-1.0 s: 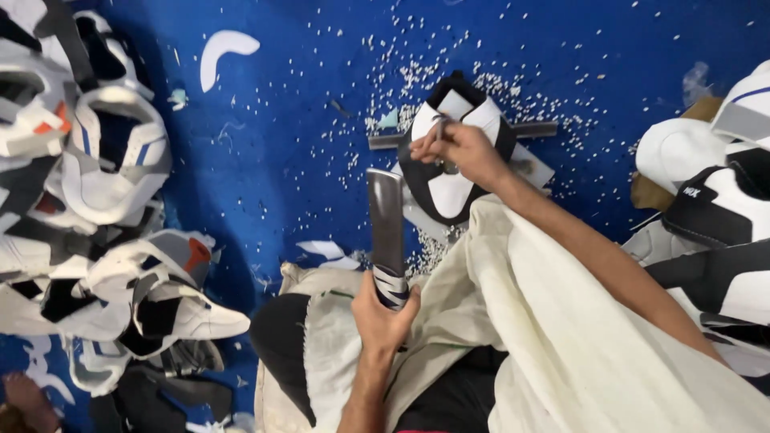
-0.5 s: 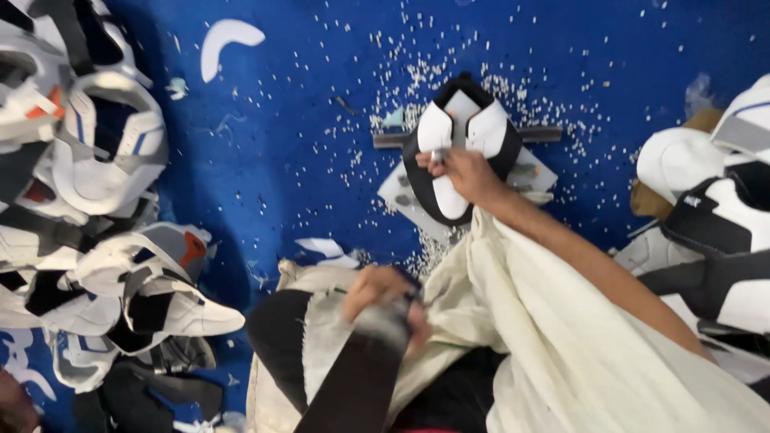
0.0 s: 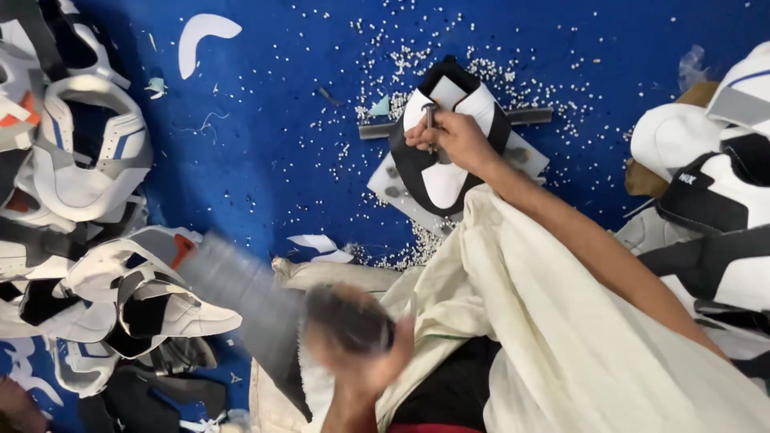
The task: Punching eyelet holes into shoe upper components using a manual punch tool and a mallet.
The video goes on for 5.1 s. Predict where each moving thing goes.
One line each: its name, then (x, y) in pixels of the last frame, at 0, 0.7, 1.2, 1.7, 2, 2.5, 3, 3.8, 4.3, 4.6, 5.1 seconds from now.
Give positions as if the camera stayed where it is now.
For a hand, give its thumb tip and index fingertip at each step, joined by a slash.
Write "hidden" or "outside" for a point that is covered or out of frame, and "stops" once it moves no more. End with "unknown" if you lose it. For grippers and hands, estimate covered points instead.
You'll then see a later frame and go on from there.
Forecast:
flat metal mallet with wrapped handle: (289, 307) (304, 369) (345, 269) (354, 240) (403, 197) (411, 180) (375, 257) (382, 253) stops
thin metal hole punch: (430, 123) (434, 111) (437, 105) (439, 91) (437, 109) (494, 97) (551, 86) (662, 32) outside (477, 207) (490, 110)
black and white shoe upper: hidden hidden hidden hidden hidden hidden hidden outside outside (402, 145) (312, 16)
left hand: (409, 305)/(360, 289) (409, 287)/(363, 268) (419, 263)/(380, 241) (415, 269)/(377, 250) (423, 244)/(397, 234) (420, 241)/(393, 222) (368, 264)/(330, 263) (291, 240)/(276, 234) (368, 244)/(361, 232) (482, 225)/(403, 180) (383, 117)/(336, 84)
right hand: (424, 132)/(419, 135) (429, 123)/(421, 124) (430, 111)/(426, 115) (434, 97)/(429, 100) (432, 116)/(421, 110) (429, 119)/(419, 105) (538, 92)/(527, 88) outside outside (458, 204)/(454, 173) (481, 112)/(474, 91)

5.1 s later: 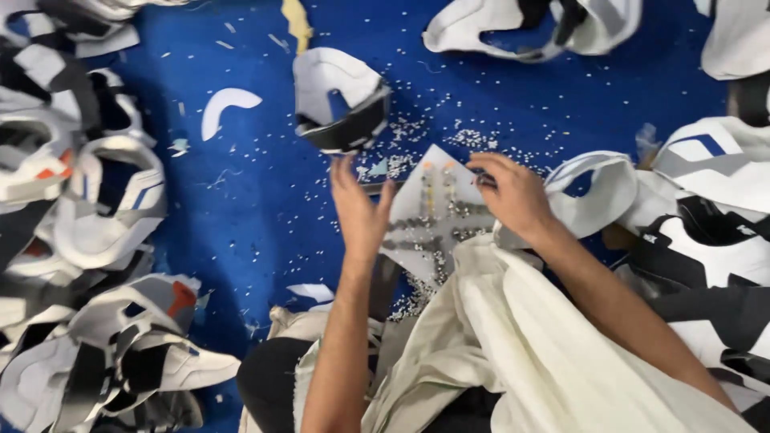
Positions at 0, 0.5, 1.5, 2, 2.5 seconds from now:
thin metal hole punch: (485, 180) hidden hidden hidden (522, 201)
black and white shoe upper: (340, 102) (353, 96) (446, 232) (448, 193) (459, 205)
white shoe upper with orange heel tab: (590, 192) (560, 188) (694, 68) stops
left hand: (392, 182)/(354, 154) (371, 183)/(340, 131) (417, 201)/(413, 191) (440, 263)/(449, 240) (460, 272)/(458, 269)
right hand: (477, 182)/(471, 165) (533, 185)/(527, 152) (471, 231)/(469, 198) (496, 249)/(465, 217) (514, 203)/(503, 200)

